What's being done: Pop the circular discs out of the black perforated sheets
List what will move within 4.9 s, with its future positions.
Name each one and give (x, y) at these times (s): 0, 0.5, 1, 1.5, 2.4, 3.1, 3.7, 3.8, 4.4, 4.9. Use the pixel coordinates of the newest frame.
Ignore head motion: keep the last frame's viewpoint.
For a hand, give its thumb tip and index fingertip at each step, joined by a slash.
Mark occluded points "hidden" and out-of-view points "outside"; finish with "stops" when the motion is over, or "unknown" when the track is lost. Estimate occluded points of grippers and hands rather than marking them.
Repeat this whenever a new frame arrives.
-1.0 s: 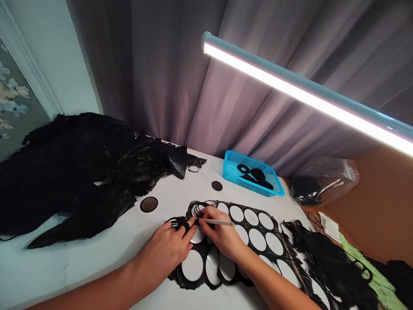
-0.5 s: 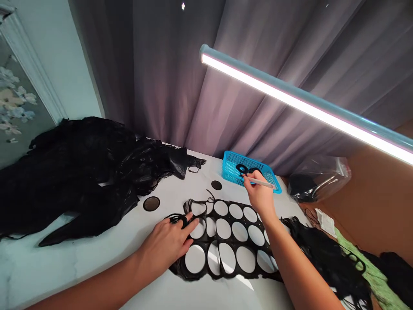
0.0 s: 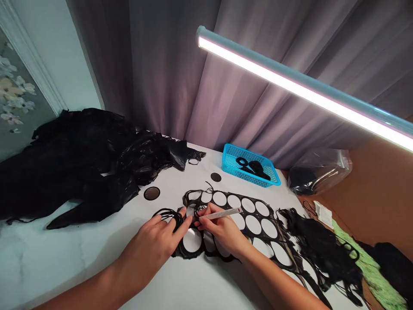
white craft knife: (221, 214) (212, 220) (213, 224) (212, 222) (257, 198) (210, 243) (254, 210) (271, 202) (282, 207) (247, 231)
black sheet with empty round holes: (236, 226) (237, 226) (235, 224) (235, 224) (227, 227) (232, 229) (224, 228) (229, 228) (248, 227) (237, 221)
bunch of thin black rings: (169, 216) (168, 226) (168, 227) (169, 228) (159, 212) (160, 253) (159, 252) (159, 249) (248, 210) (238, 196)
left hand: (168, 232)/(192, 219) (177, 241)/(188, 224) (178, 241)/(187, 228) (178, 241)/(188, 230) (168, 228)/(181, 219) (170, 268)/(182, 251) (164, 269)/(182, 251) (166, 266)/(183, 251) (255, 203)/(254, 204) (229, 167)/(247, 176)
right hand: (201, 217)/(207, 222) (195, 223)/(201, 227) (196, 225)/(199, 228) (195, 224)/(198, 227) (233, 194)/(241, 204) (190, 248)/(199, 251) (237, 201)/(236, 207) (250, 197)/(255, 205) (264, 210)/(268, 213) (241, 215)/(239, 216)

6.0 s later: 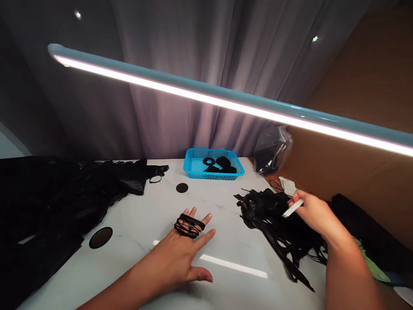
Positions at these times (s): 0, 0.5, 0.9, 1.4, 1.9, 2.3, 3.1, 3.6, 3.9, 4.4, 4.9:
white craft knife: (294, 208) (218, 252) (212, 258) (223, 205) (205, 152) (208, 159) (236, 241) (261, 226) (262, 235) (222, 242) (278, 226)
bunch of thin black rings: (189, 226) (193, 231) (195, 234) (196, 211) (203, 158) (206, 162) stops
black sheet with round discs: hidden hidden hidden hidden hidden hidden (90, 201) (104, 179) (76, 151) (186, 240) (195, 220)
left hand: (210, 278)/(215, 230) (215, 282)/(219, 232) (212, 275)/(208, 256) (195, 235)/(209, 227) (185, 219)/(198, 215) (190, 219)/(198, 217) (145, 192)/(142, 184) (101, 147)/(97, 146) (31, 90)/(38, 95) (167, 165)/(171, 179) (151, 220)/(161, 201)
right hand: (291, 203)/(298, 204) (196, 247)/(214, 238) (192, 248)/(209, 245) (199, 210)/(216, 206) (197, 153)/(199, 151) (207, 155)/(210, 153) (223, 234)/(228, 236) (249, 216)/(255, 220) (248, 220)/(258, 227) (199, 223)/(203, 186) (258, 188)/(255, 204)

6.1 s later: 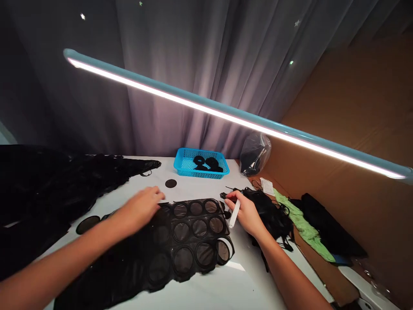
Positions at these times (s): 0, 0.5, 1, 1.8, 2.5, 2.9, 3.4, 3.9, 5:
white craft knife: (235, 213) (242, 283) (272, 274) (249, 250) (255, 260) (277, 238) (252, 280) (269, 230) (262, 224)
black sheet with round discs: (161, 245) (151, 238) stops
thin black ring: hidden hidden hidden hidden hidden (227, 246) (227, 245) (230, 225) (207, 237)
left hand: (158, 207)/(166, 205) (205, 261)/(214, 245) (206, 268)/(219, 257) (208, 275)/(221, 261) (206, 273)/(220, 262) (207, 271)/(222, 262) (207, 271)/(222, 262) (214, 262)/(219, 230) (197, 213)/(208, 220)
right hand: (225, 198)/(227, 199) (228, 259)/(232, 263) (249, 240)/(243, 240) (229, 251)/(236, 259) (243, 235)/(238, 239) (254, 225)/(257, 234) (231, 260)/(229, 266) (244, 224)/(248, 233) (238, 215)/(241, 222)

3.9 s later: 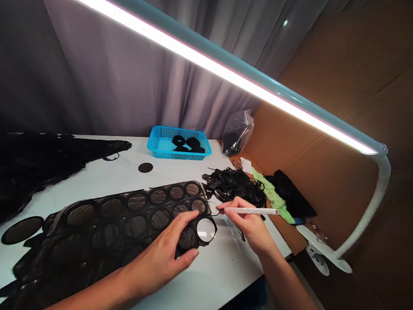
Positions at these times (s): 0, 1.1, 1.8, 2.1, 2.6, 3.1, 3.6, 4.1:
white craft knife: (249, 211) (242, 206) (215, 204) (215, 202) (214, 202) (222, 198) (207, 184) (206, 184)
thin black ring: (210, 209) (187, 225) (178, 216) (174, 215) (174, 214) (175, 215) (172, 215) (170, 214)
left hand: (195, 251)/(199, 217) (174, 203)/(188, 207) (190, 239)/(195, 216) (189, 238)/(196, 216) (189, 240)/(195, 217) (187, 240)/(195, 218) (187, 246)/(194, 218) (187, 247)/(194, 217)
right hand: (225, 208)/(229, 216) (219, 200)/(222, 205) (199, 210)/(207, 215) (200, 209)/(207, 214) (200, 209)/(204, 213) (214, 190)/(212, 193) (193, 192)/(197, 196) (194, 188)/(197, 193)

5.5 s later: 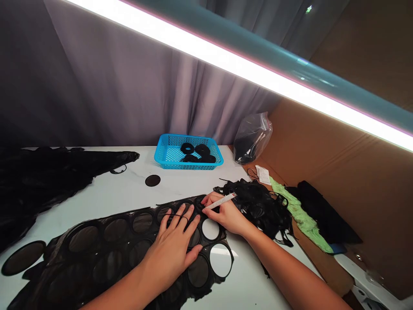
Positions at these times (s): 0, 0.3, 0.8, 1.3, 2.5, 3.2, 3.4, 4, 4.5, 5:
white craft knife: (219, 202) (213, 211) (258, 179) (259, 188) (268, 183) (266, 190) (261, 197) (267, 178) (253, 204) (266, 197)
thin black ring: (179, 219) (178, 219) (178, 219) hidden hidden hidden hidden hidden (222, 194) (221, 196)
thin black ring: (203, 205) (206, 204) (244, 185) (224, 191) (235, 186) (232, 188) (230, 187) (228, 184) (229, 187) (230, 189)
left hand: (197, 243)/(201, 217) (197, 243)/(201, 218) (196, 244)/(200, 220) (222, 204)/(222, 206) (236, 185)/(233, 196) (234, 189)/(230, 197) (232, 189)/(228, 197) (225, 184)/(222, 191) (223, 185)/(221, 190) (225, 181)/(226, 186)
right hand: (205, 209)/(212, 213) (206, 204)/(206, 209) (242, 185)/(248, 189) (234, 190)/(238, 195) (245, 183)/(248, 190) (240, 185)/(238, 191) (237, 189)/(236, 195) (263, 185)/(263, 187) (239, 189)/(245, 194) (247, 182)/(254, 189)

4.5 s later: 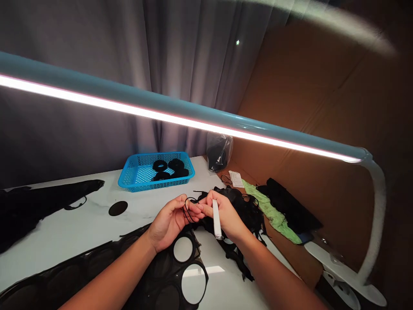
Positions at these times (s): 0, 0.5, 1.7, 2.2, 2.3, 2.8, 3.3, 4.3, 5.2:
white craft knife: (216, 218) (227, 208) (179, 228) (171, 230) (172, 229) (189, 200) (182, 259) (202, 232) outside
thin black ring: (187, 214) (185, 216) (122, 276) (126, 279) (126, 279) (128, 277) (123, 289) (123, 291) outside
thin black ring: (192, 204) (194, 207) (133, 264) (135, 270) (136, 269) (137, 267) (133, 278) (134, 277) outside
left hand: (188, 203)/(185, 209) (188, 199)/(190, 204) (141, 294)/(153, 260) (140, 300)/(152, 268) (139, 301)/(152, 269) (135, 304)/(156, 277) outside/(162, 298) outside/(163, 299) outside
right hand: (199, 205)/(210, 209) (206, 196)/(218, 202) (155, 244)/(163, 243) (154, 249)/(162, 249) (154, 247)/(163, 247) (180, 204)/(181, 210) (162, 281)/(171, 284) (188, 233)/(187, 238) outside

